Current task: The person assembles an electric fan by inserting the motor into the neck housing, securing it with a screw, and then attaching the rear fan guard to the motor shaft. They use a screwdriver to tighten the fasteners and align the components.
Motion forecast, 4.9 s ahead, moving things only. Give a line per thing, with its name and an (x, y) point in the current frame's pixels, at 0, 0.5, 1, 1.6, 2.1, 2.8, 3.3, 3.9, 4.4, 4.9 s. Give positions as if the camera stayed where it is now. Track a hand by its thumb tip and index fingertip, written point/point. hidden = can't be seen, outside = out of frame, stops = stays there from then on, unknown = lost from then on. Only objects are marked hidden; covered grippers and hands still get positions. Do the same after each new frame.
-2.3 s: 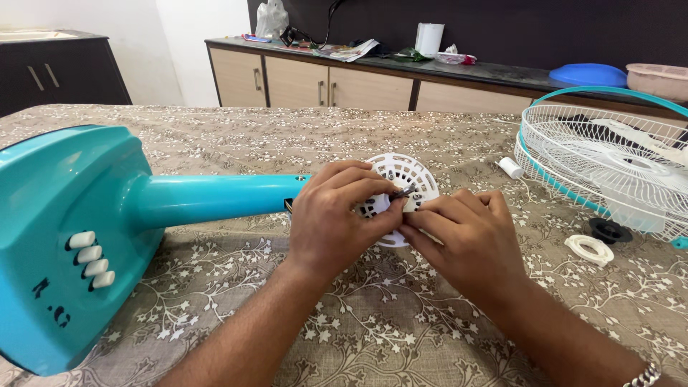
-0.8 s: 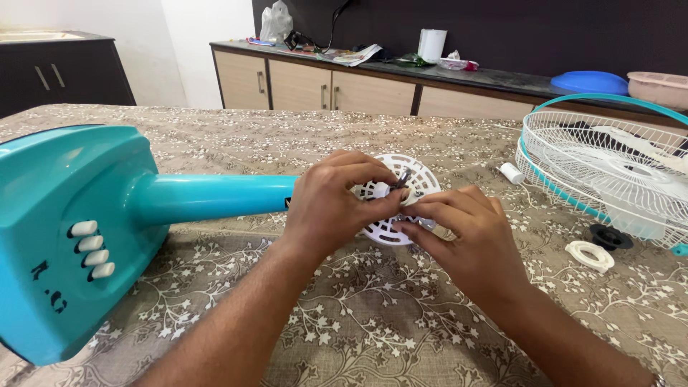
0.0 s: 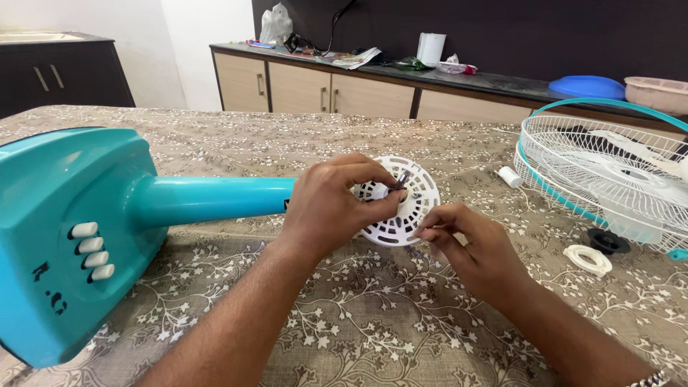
small metal screw: (414, 234) (410, 237) (407, 226) (398, 219) (396, 219) (396, 222) (395, 223) hidden hidden hidden
right hand: (430, 236)/(428, 225) (421, 242)/(418, 232) (419, 234)/(414, 225) (406, 231)/(408, 220) (403, 232)/(405, 219) (401, 237)/(402, 226) (399, 237)/(400, 226) (400, 229)/(404, 212) (400, 241)/(405, 227) (402, 240)/(408, 230)

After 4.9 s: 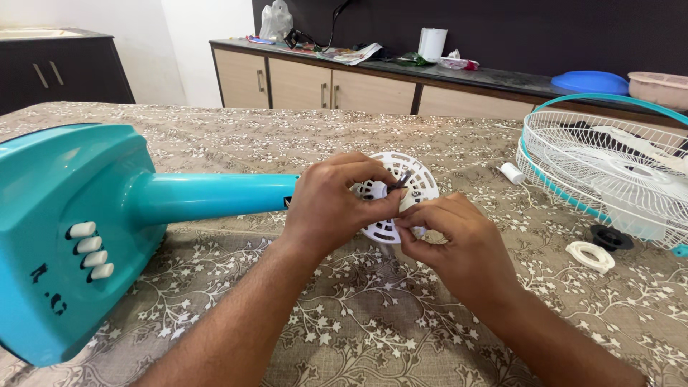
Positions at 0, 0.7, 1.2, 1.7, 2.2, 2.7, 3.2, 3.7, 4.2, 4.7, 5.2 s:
right hand: (402, 238)/(408, 227) (404, 231)/(406, 215) (402, 229)/(407, 212) (401, 230)/(407, 211) (400, 234)/(410, 221) (400, 236)/(404, 223) (401, 229)/(405, 213) (403, 228)/(410, 214) (404, 224)/(409, 210) (406, 228)/(409, 214) (405, 236)/(408, 223)

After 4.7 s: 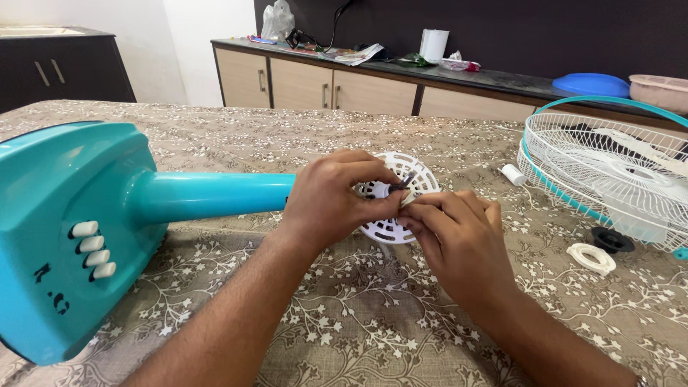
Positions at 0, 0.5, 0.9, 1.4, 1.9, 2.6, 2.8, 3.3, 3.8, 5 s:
green screwdriver: hidden hidden hidden hidden hidden hidden hidden hidden (487, 241) (468, 181)
right hand: (406, 229)/(410, 215) (406, 237)/(409, 224) (406, 235)/(406, 224) (401, 229)/(408, 213) (400, 233)/(408, 219) (395, 235)/(406, 221) (395, 231)/(404, 221) (399, 234)/(407, 219) (461, 209)/(489, 197) (463, 184)/(473, 174)

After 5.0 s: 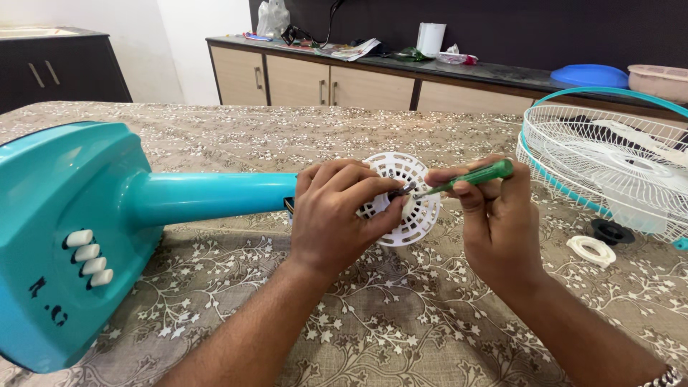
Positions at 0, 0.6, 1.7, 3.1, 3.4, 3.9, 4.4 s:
green screwdriver: (467, 178) (454, 183) (459, 184) (450, 179) stops
right hand: (462, 181)/(471, 171) (432, 199)/(456, 157) (442, 191)/(448, 158) (456, 190)/(459, 156) (455, 193)/(461, 150) (444, 196)/(446, 162) (454, 189)/(459, 147)

